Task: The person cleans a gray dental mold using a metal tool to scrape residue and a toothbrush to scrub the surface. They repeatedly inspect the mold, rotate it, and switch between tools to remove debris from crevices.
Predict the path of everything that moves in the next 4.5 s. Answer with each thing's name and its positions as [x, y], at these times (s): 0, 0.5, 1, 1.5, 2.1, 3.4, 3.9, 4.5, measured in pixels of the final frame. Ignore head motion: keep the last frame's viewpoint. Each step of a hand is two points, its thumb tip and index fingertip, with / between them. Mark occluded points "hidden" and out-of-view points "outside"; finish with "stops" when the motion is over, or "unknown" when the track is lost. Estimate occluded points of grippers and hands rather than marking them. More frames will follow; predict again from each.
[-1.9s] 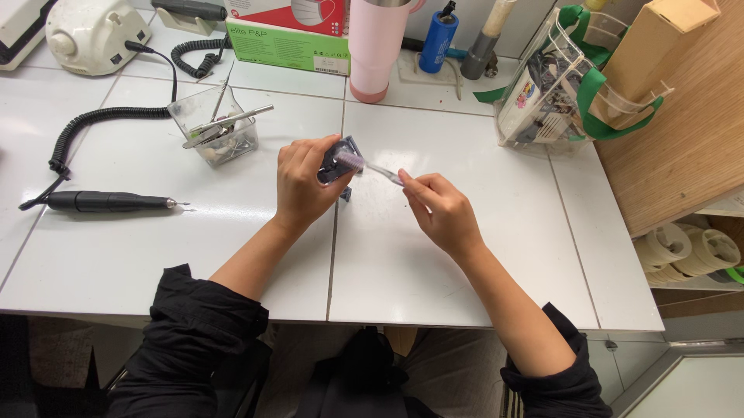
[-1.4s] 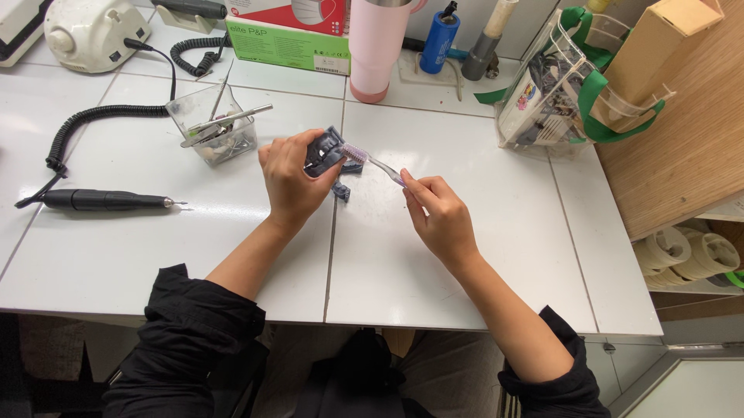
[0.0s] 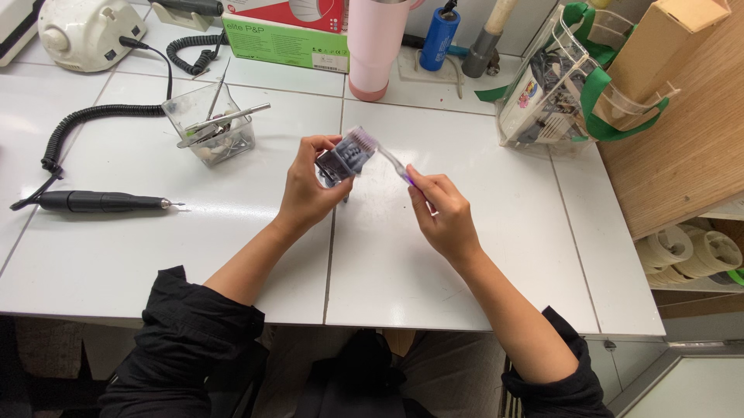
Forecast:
gray full-jaw dental mold: [343, 159] [330, 141] [340, 148] [347, 154] [349, 147] [361, 159] [367, 161] [335, 150]
purple toothbrush: [399, 167] [389, 175] [390, 170] [414, 153] [405, 166] [410, 159] [428, 156] [405, 166]
left hand: [351, 177]/[331, 149] [340, 167]/[308, 153] [343, 172]/[316, 159] [347, 176]/[324, 161] [343, 172]/[327, 145] [343, 167]/[354, 157] [351, 178]/[343, 153] [341, 169]/[325, 136]
right hand: [408, 189]/[405, 169] [407, 194]/[400, 176] [408, 188]/[402, 170] [425, 185]/[431, 152] [411, 187]/[407, 165] [420, 176]/[417, 157] [433, 174]/[431, 150] [416, 183]/[413, 164]

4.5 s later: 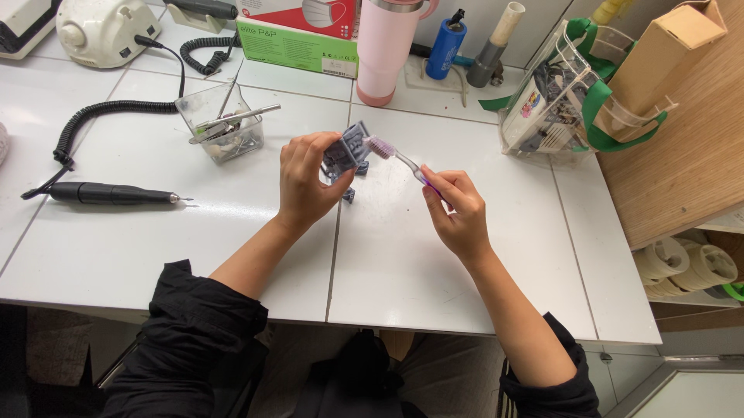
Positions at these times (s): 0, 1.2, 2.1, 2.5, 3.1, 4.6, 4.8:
gray full-jaw dental mold: [345, 152] [392, 205] [391, 191] [392, 188] [396, 189] [384, 199] [384, 200]
left hand: [350, 171]/[337, 138] [376, 211]/[384, 179] [378, 207]/[380, 172] [376, 203]/[380, 176] [377, 207]/[385, 178] stops
right hand: [423, 188]/[421, 169] [397, 222]/[405, 188] [402, 210]/[415, 179] [403, 209]/[418, 175] [401, 208]/[411, 182] [393, 225]/[394, 217] [393, 226]/[396, 219]

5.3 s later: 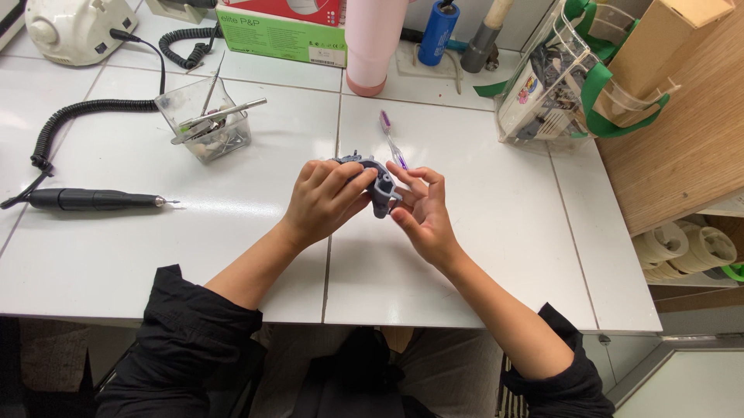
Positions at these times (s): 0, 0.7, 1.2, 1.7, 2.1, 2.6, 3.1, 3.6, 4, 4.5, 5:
gray full-jaw dental mold: [379, 188] [400, 170] [391, 197] [414, 171] [378, 243] stops
left hand: [370, 195]/[372, 172] [372, 198]/[371, 186] [368, 195]/[376, 175] [367, 178]/[377, 163] [332, 158]/[339, 147] [293, 145]/[300, 135] [282, 146]/[289, 138] [266, 141]/[272, 133] [264, 142]/[272, 135] [263, 144]/[272, 137] [268, 147]/[274, 156]
right hand: [397, 211]/[408, 172] [406, 191]/[419, 163] [398, 203]/[405, 168] [416, 175]/[435, 149] [385, 237]/[388, 213] [415, 188]/[403, 198] [417, 185]/[423, 182] [436, 172]/[434, 169] [429, 178]/[431, 180] [435, 199]/[438, 199] [473, 172]/[457, 172]

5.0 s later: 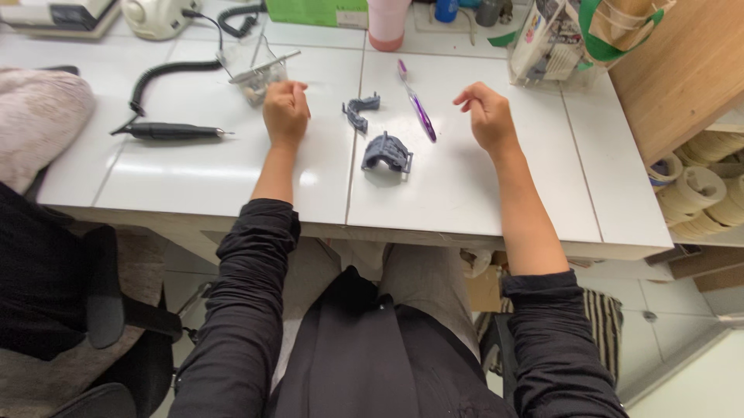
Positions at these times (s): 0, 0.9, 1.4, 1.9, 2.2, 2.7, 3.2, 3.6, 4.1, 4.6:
gray full-jaw dental mold: [387, 153] [387, 153] [387, 153] [387, 153] [387, 153] [387, 153] [387, 153] [392, 169] [393, 176] [386, 160]
left hand: [299, 88]/[304, 97] [344, 103]/[357, 75] [426, 236]/[449, 191] [408, 212]/[463, 207] [390, 206]/[443, 170] [388, 176]/[424, 183] [385, 163]/[399, 120] [387, 180]/[382, 148] [388, 189]/[387, 138] [394, 157]/[377, 137]
right hand: [475, 100]/[459, 100] [460, 74]/[443, 61] [430, 206]/[449, 155] [426, 181]/[395, 184] [420, 231]/[378, 187] [384, 186]/[358, 197] [396, 180]/[395, 127] [393, 183]/[403, 145] [401, 184]/[402, 159] [393, 183]/[403, 163]

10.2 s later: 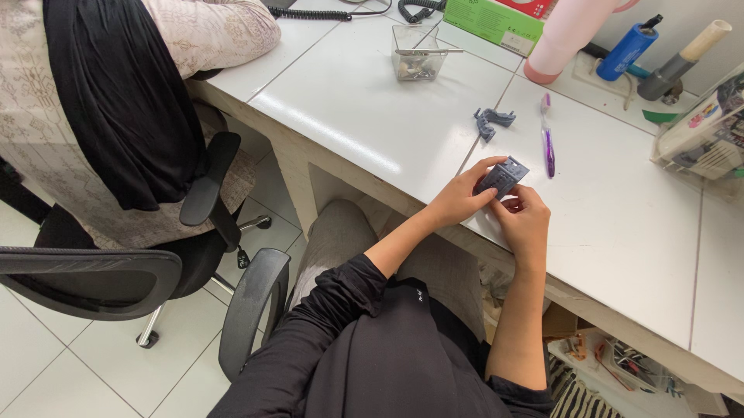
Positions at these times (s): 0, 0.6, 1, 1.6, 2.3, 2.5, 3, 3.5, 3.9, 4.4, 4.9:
gray full-jaw dental mold: [503, 176] [504, 176] [491, 173] [496, 176] [499, 178] [499, 179] [498, 182] [504, 182] [512, 185] [505, 199] [506, 195]
left hand: [493, 194]/[505, 157] [490, 192]/[505, 158] [479, 189]/[482, 163] [480, 190]/[485, 165] [484, 195]/[487, 170] [485, 195]/[489, 169] [484, 189]/[493, 171] [492, 204]/[502, 182] [493, 198]/[484, 149] [501, 213]/[507, 185] [500, 211]/[509, 173]
right hand: [489, 195]/[501, 188] [490, 195]/[502, 187] [490, 195]/[502, 183] [495, 198]/[504, 187] [497, 200]/[507, 190] [497, 200]/[507, 190] [501, 201]/[511, 186] [498, 202]/[522, 183] [511, 207]/[534, 182] [508, 213]/[524, 186] [508, 212]/[525, 186]

